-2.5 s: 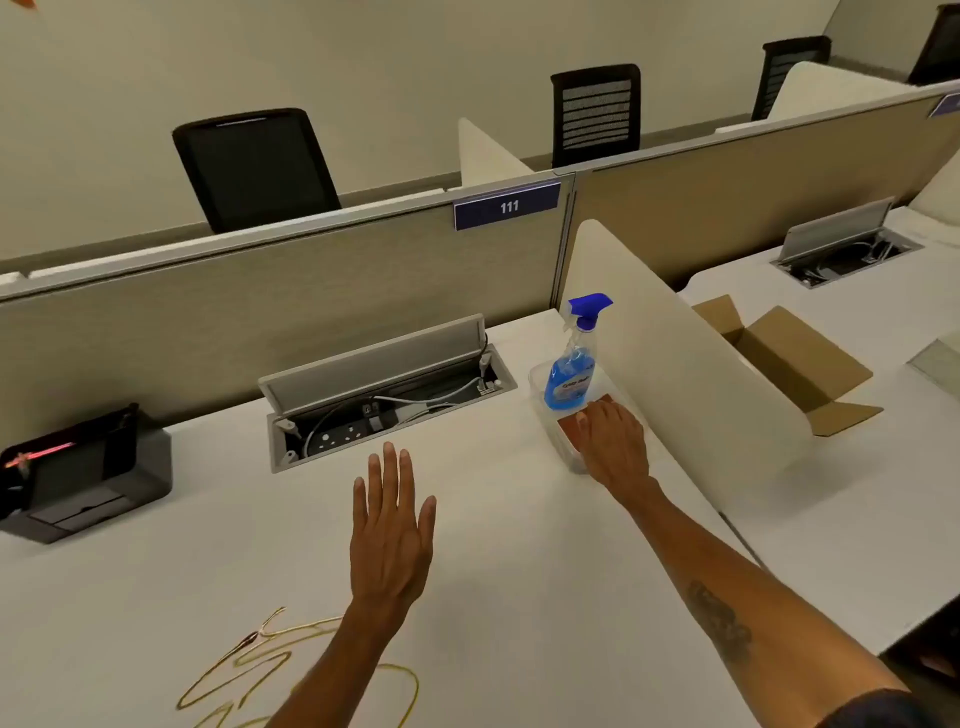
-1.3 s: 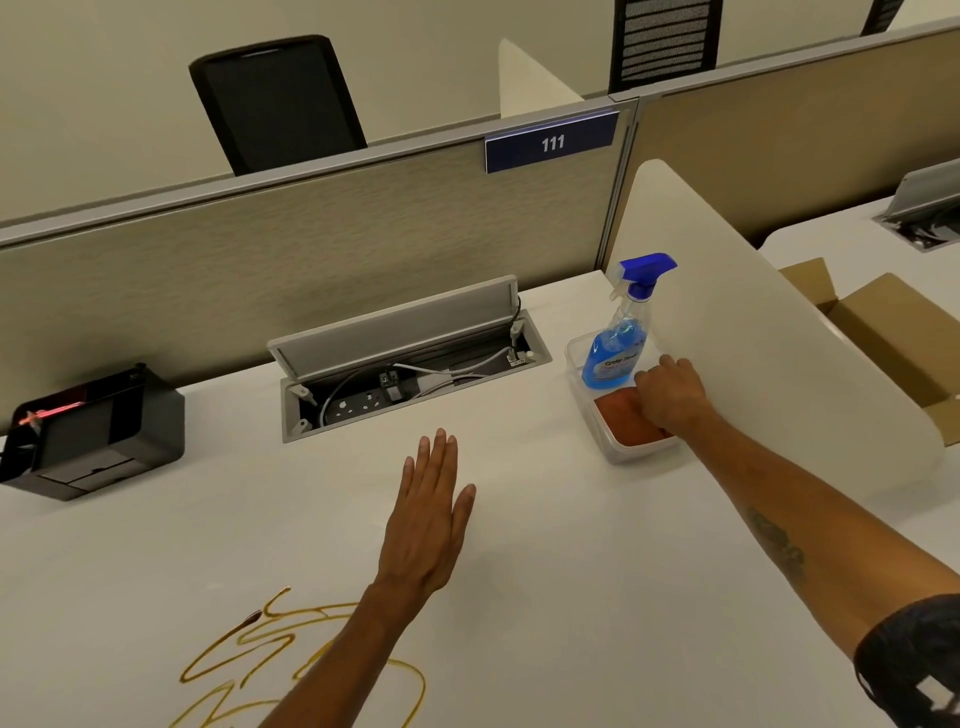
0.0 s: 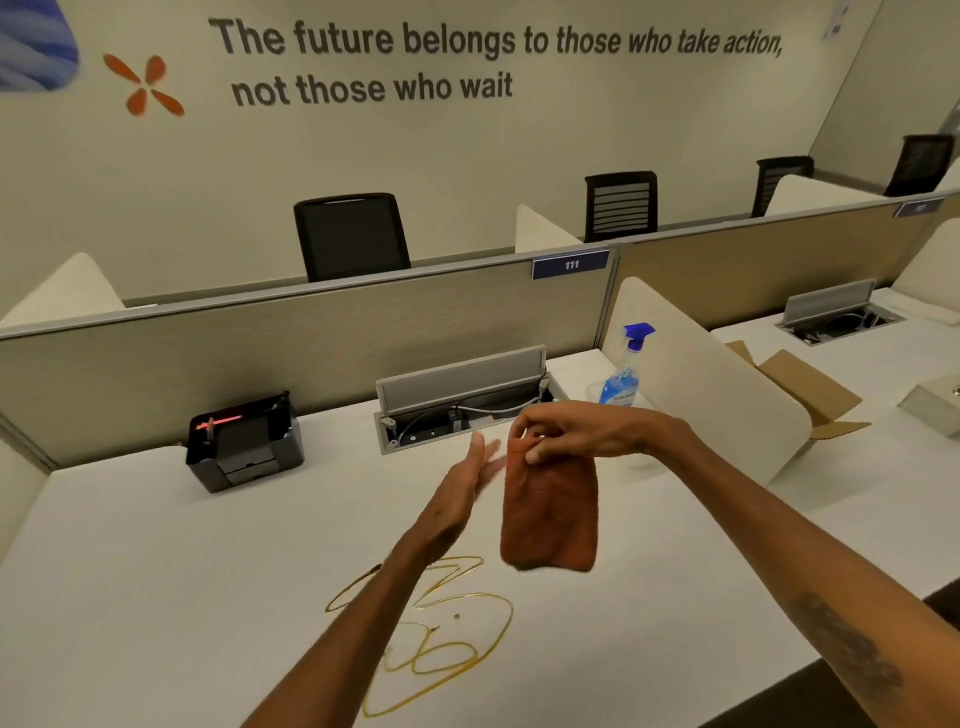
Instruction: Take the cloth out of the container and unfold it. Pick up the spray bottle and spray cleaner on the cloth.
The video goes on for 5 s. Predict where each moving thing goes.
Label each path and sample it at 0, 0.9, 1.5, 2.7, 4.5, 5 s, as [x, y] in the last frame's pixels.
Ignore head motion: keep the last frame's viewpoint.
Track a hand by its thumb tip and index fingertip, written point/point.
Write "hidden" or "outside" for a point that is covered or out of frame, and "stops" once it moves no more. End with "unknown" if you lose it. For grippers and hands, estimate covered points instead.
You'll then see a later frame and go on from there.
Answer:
orange cloth: [549, 507] [454, 509] [464, 479] [508, 464] hidden [507, 444]
left hand: [475, 437]/[513, 446] [438, 473]/[458, 476] [458, 457]/[462, 455] [453, 395]/[484, 396] unknown
right hand: [515, 450]/[500, 438] [443, 423]/[443, 398] [480, 429]/[497, 401] [489, 376]/[471, 364] [621, 365]/[633, 360] [624, 366]/[637, 369]

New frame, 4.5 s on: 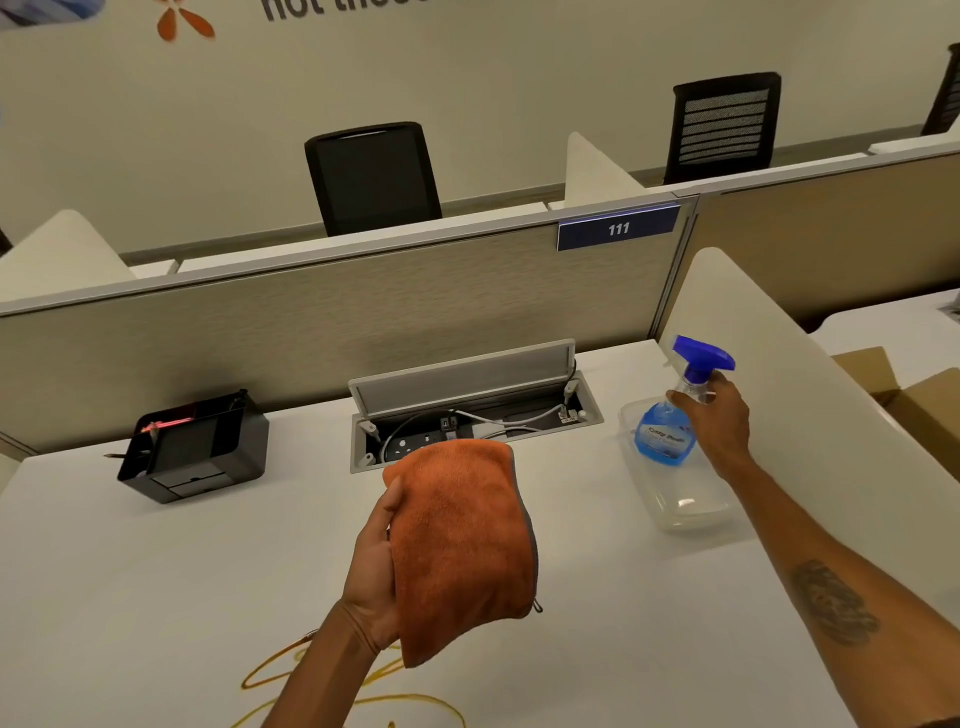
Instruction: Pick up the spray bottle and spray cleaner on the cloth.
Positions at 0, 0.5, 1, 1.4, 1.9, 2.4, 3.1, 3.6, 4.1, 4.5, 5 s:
orange cloth: hidden [448, 552] [403, 603] [242, 715] outside outside outside outside outside outside outside
blue spray bottle: [677, 413] [683, 424] [687, 475] outside outside outside outside outside outside outside outside
right hand: [673, 393]/[696, 384] [676, 401]/[696, 405] [676, 414]/[696, 400] [466, 638]/[473, 638] outside outside outside outside outside outside outside

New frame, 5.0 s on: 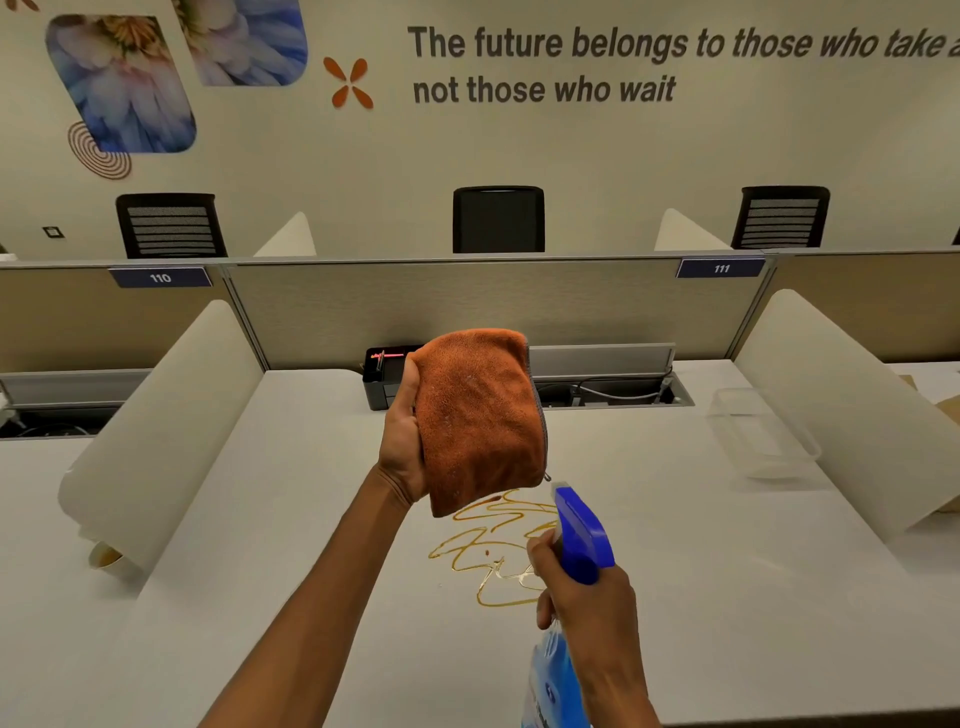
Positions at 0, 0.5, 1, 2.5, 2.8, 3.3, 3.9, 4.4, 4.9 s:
orange cloth: [480, 417] [479, 427] [482, 443] [476, 418] [482, 432] [492, 423] [509, 401] [534, 401] [559, 407]
blue spray bottle: [561, 636] [520, 609] [570, 586] [576, 628] [578, 610] [549, 582] [584, 586] [639, 506] [723, 479]
left hand: [409, 367]/[478, 372] [421, 382]/[491, 395] [420, 393]/[477, 404] [409, 371]/[475, 376] [418, 383]/[481, 389] [441, 380]/[502, 395] [446, 356]/[507, 360] [477, 358]/[530, 363] [508, 365]/[555, 371]
right hand: [531, 548]/[546, 556] [478, 516]/[491, 526] [544, 478]/[551, 491] [532, 550]/[548, 556] [541, 522]/[556, 526] [500, 502]/[513, 511] [542, 514]/[554, 507] [630, 459]/[638, 442] [723, 441]/[737, 436]

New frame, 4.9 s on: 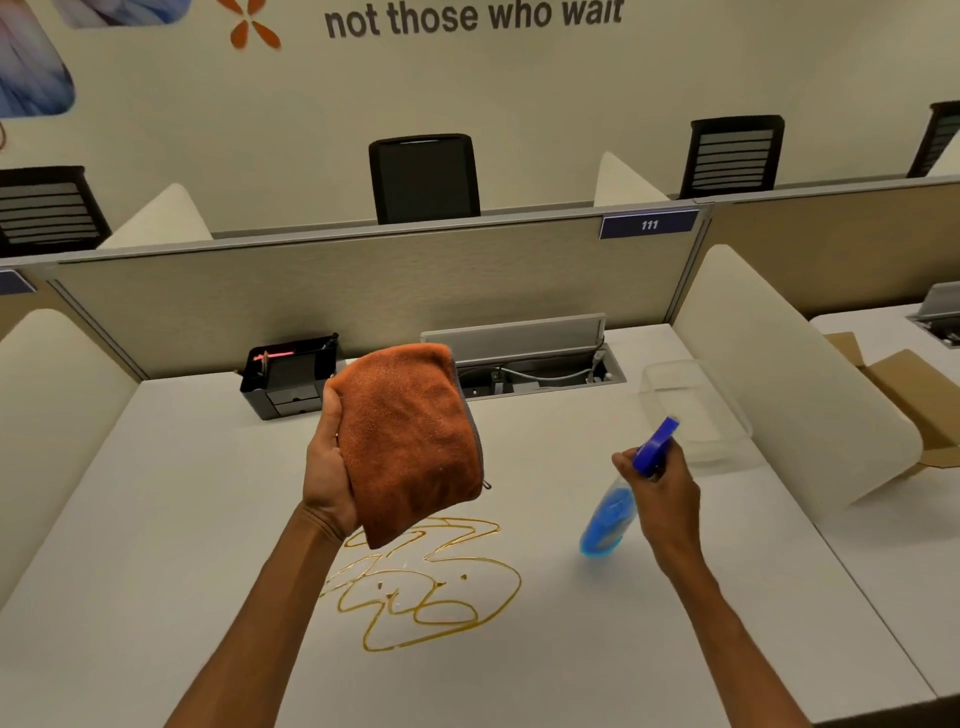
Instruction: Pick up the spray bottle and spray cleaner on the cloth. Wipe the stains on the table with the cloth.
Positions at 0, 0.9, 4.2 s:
orange cloth: [408, 440] [432, 432] [468, 607]
blue spray bottle: [621, 500] [721, 465] [692, 491]
left hand: [332, 395]/[403, 392] [360, 393]/[419, 387] [251, 640]/[247, 599]
right hand: [620, 456]/[640, 444] [721, 419]/[748, 414] [457, 568]/[474, 530]

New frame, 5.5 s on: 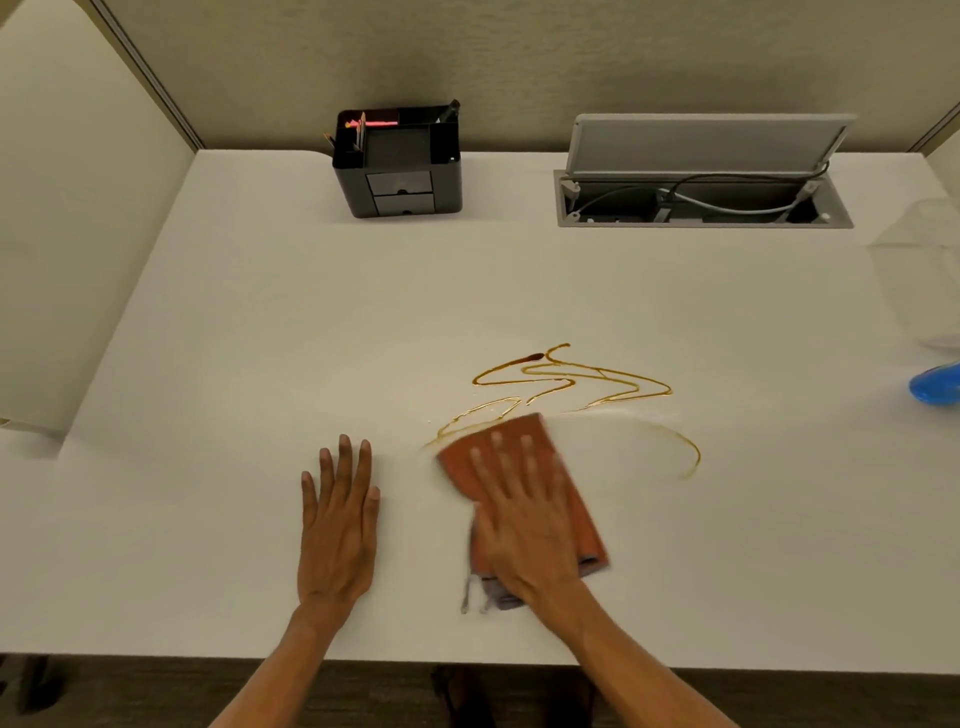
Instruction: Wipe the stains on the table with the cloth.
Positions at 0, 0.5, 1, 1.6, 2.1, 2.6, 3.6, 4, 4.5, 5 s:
orange cloth: [523, 503] [720, 419] [459, 447] [715, 385] [437, 490] [790, 508] [828, 551] [662, 481] [460, 443] [811, 426]
left hand: [371, 492]/[357, 446] [376, 489]/[365, 444] [367, 489]/[353, 444] [371, 483]/[353, 440] [352, 488]/[334, 444] [357, 488]/[341, 443] [365, 491]/[345, 449] [369, 494]/[350, 450] [364, 492]/[344, 449] [371, 492]/[353, 451]
right hand: [489, 506]/[488, 447] [679, 388]/[703, 364] [421, 461]/[409, 413] [678, 359]/[705, 337] [399, 501]/[390, 450] [761, 473]/[807, 450] [792, 522]/[820, 483] [630, 457]/[656, 418] [444, 433]/[440, 392] [778, 399]/[802, 374]

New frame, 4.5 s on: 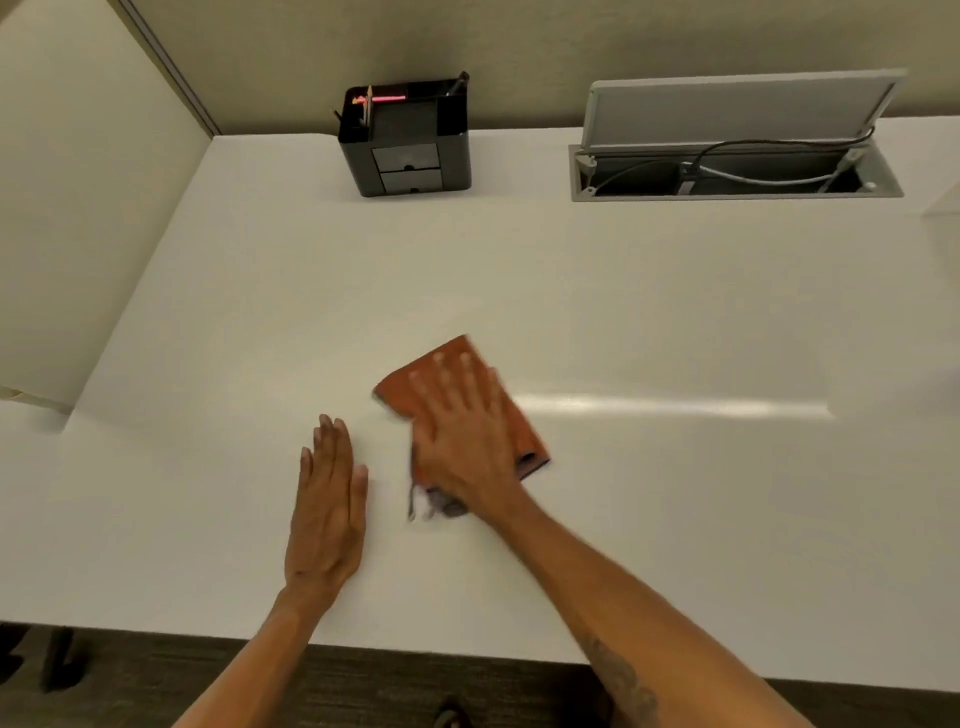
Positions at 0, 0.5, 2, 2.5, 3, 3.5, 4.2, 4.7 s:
orange cloth: [462, 422] [856, 409] [673, 269] [632, 276] [771, 263] [490, 282] [570, 253] [436, 365]
left hand: [358, 468]/[339, 424] [365, 469]/[350, 428] [375, 453]/[368, 421] [393, 431]/[394, 382] [408, 423]/[410, 375] [379, 444]/[374, 396] [370, 457]/[366, 416] [368, 463]/[356, 416]
right hand: [445, 410]/[441, 368] [817, 378]/[845, 352] [625, 257]/[643, 227] [598, 257]/[605, 225] [718, 246]/[752, 211] [453, 274]/[461, 243] [525, 239]/[547, 210] [401, 373]/[387, 334]

